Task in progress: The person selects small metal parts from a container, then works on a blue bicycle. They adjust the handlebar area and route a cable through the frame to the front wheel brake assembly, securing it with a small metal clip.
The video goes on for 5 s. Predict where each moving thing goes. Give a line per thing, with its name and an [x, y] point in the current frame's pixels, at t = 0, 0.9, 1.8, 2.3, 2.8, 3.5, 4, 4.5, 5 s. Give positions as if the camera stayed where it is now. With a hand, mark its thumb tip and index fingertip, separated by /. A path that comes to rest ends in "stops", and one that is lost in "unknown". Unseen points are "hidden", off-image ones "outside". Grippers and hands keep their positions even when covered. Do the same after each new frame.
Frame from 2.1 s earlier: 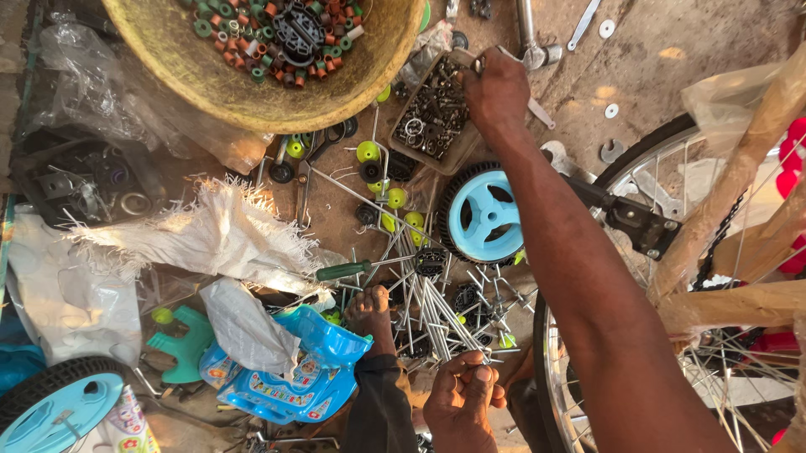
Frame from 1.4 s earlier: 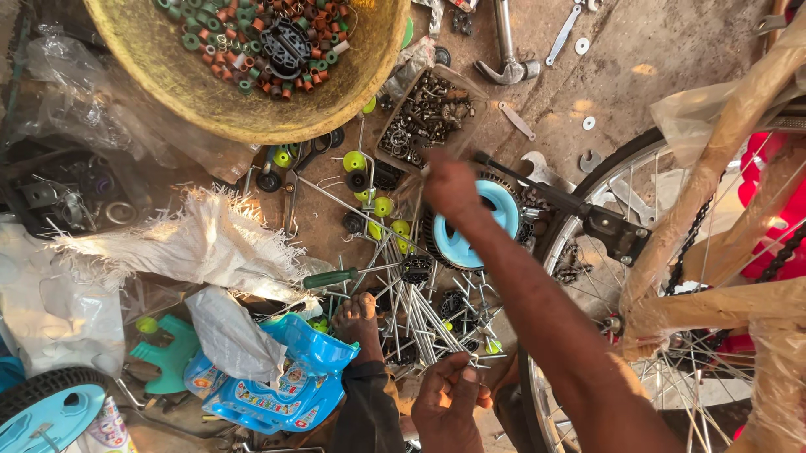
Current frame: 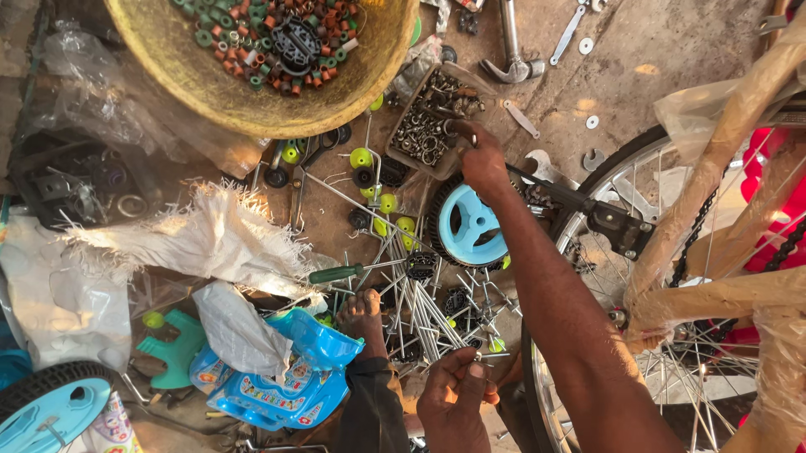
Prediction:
left hand: [477, 366]/[474, 355] [481, 367]/[475, 357] [481, 365]/[475, 351] [472, 370]/[468, 358] [450, 383]/[447, 370] [482, 388]/[477, 373] [495, 383]/[487, 366] [499, 378]/[492, 364] [501, 372]/[496, 360]
right hand: [459, 143]/[453, 123] [448, 154]/[451, 118] [453, 185]/[439, 161] [436, 194]/[425, 168] [416, 209]/[411, 179] [443, 238]/[442, 229] [455, 232]/[456, 226] [456, 227]/[459, 223] [459, 225]/[461, 221]

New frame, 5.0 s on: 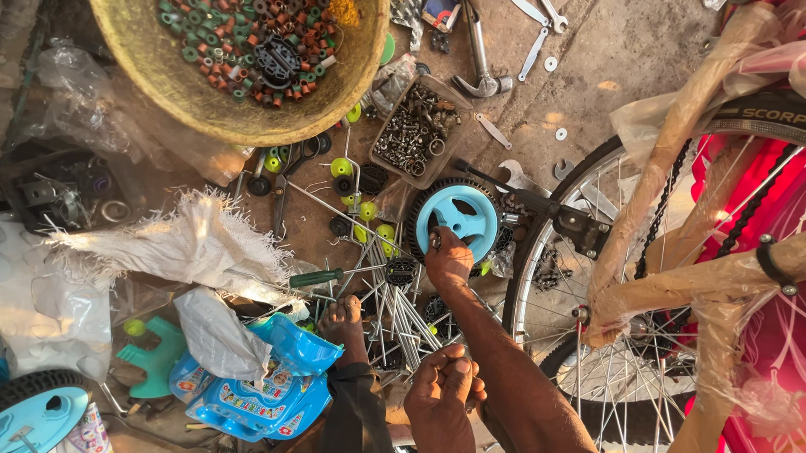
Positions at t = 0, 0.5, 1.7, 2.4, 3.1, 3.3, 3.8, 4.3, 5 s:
left hand: [465, 363]/[462, 353] [464, 360]/[461, 348] [453, 357]/[453, 346] [451, 356]/[449, 349] [449, 355]/[448, 348] [454, 354]/[451, 345] [455, 355]/[453, 344] [456, 353]/[452, 344] [449, 351]/[447, 344]
right hand: [431, 227]/[433, 223] [430, 227]/[434, 224] [447, 139]/[443, 113] [411, 142]/[407, 115] [408, 153]/[406, 120] [389, 178]/[381, 139] [388, 167]/[387, 134] [377, 166]/[368, 138] [413, 146]/[404, 109]

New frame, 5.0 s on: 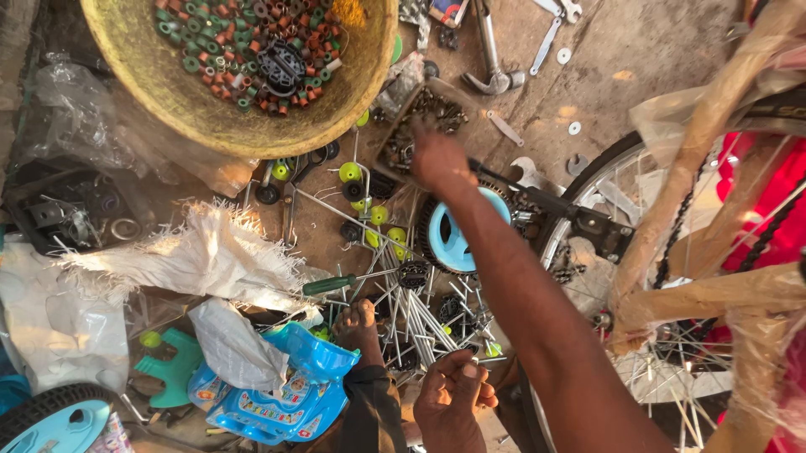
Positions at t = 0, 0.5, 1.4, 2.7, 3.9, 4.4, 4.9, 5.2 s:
left hand: [473, 366]/[469, 357] [474, 369]/[471, 358] [476, 365]/[473, 358] [456, 364]/[453, 352] [473, 405]/[480, 395] [457, 408]/[465, 398] outside outside
right hand: [426, 153]/[416, 114] [449, 141]/[444, 112] [432, 167]/[431, 151] [406, 258]/[403, 255] [493, 417]/[483, 397] [474, 433]/[470, 421] outside outside

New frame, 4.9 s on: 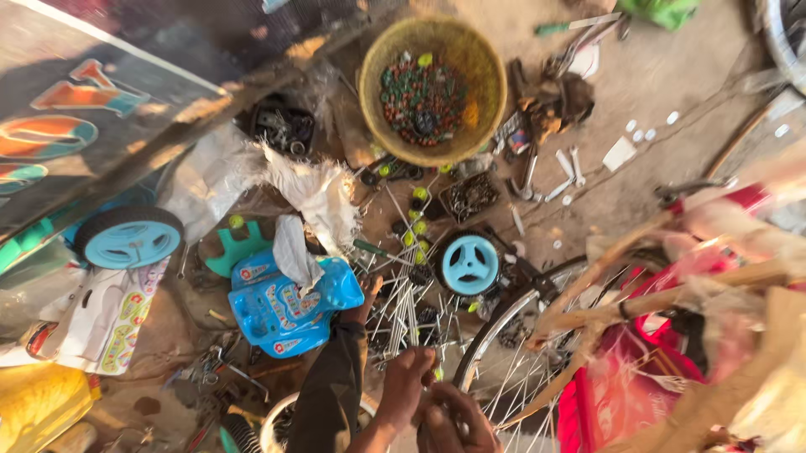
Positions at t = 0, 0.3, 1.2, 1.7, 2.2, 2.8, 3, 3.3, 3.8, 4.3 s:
black tray with metal rings and brackets: [282, 128] [282, 128] [278, 128] [307, 176] [333, 204] stops
black tub of nuts and bolts: hidden hidden hidden [258, 121] [258, 121] [278, 139] [284, 139] [281, 140] [337, 181] outside
long silver bolt: hidden hidden hidden hidden [367, 326] [369, 327] [365, 325] [366, 333] [372, 363] [384, 436]
left hand: [429, 354]/[436, 361] [399, 340]/[418, 357] [333, 299]/[358, 301] [336, 307]/[361, 306] [344, 317]/[373, 313] [348, 317]/[378, 311] [350, 313]/[376, 309] [369, 303]/[379, 305] [338, 285]/[348, 285] [382, 452]/[370, 410]
right hand: [437, 414]/[437, 391] [406, 368]/[411, 349] [271, 156]/[265, 147] [301, 182]/[304, 173] [290, 162]/[289, 151] [305, 150]/[315, 147] [306, 148]/[315, 144] [305, 147]/[311, 141] [374, 210]/[379, 202] outside

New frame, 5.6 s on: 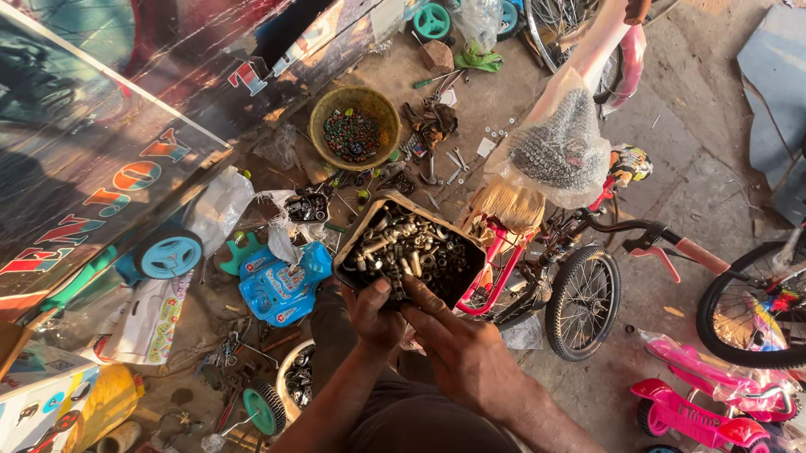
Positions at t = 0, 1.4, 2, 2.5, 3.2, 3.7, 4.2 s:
black tub of nuts and bolts: [409, 254] [434, 271] [490, 281] [509, 301] [500, 298] [481, 285] [479, 284]
long silver bolt: [375, 268] [400, 284] [452, 291] [470, 310] [465, 303] [446, 291] [450, 293]
left hand: [402, 285]/[386, 283] [416, 299]/[408, 300] [456, 303]/[459, 304] [476, 327]/[482, 331] [478, 320]/[477, 321] [445, 301]/[445, 290] [460, 308]/[462, 307]
right hand: [426, 342]/[408, 310] [485, 348]/[485, 324] [490, 379]/[491, 343] [513, 368]/[530, 332] [551, 359]/[556, 333] [616, 355]/[616, 333] [535, 315]/[542, 293]

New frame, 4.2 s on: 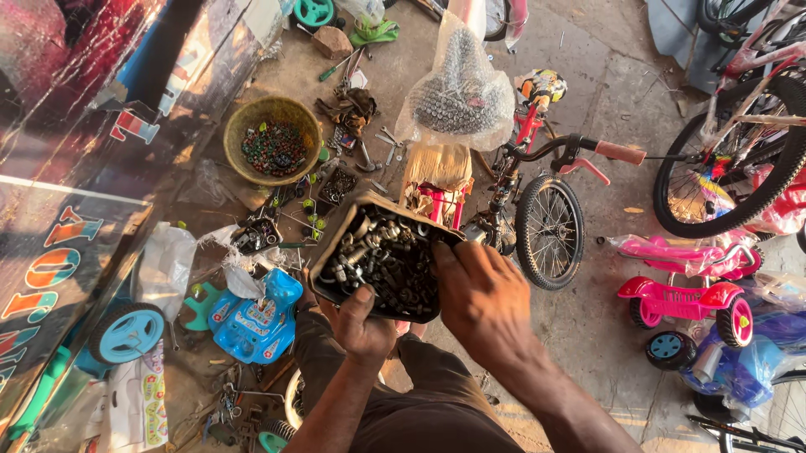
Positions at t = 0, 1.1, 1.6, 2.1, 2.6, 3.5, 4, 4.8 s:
black tub of nuts and bolts: [384, 260] [426, 212] [441, 235] [433, 232] stops
long silver bolt: [361, 279] [396, 199] [426, 216] [462, 236] [507, 262] [496, 263] [505, 260] [522, 270]
small silver nut: hidden [518, 283] [567, 284] [538, 266] [510, 267] [509, 265] [520, 259] [524, 272]
left hand: [380, 290]/[374, 289] [394, 218]/[401, 217] [432, 223]/[433, 218] [424, 216]/[405, 231] [513, 271]/[512, 260] [501, 260]/[497, 268] [507, 252]/[505, 259] [521, 263]/[519, 265]
right hand: [444, 271]/[441, 247] [529, 291]/[527, 277] [576, 292]/[572, 281] [546, 274]/[542, 265] [518, 276]/[517, 263] [517, 277]/[518, 267] [529, 268]/[529, 253] [527, 279]/[522, 268]

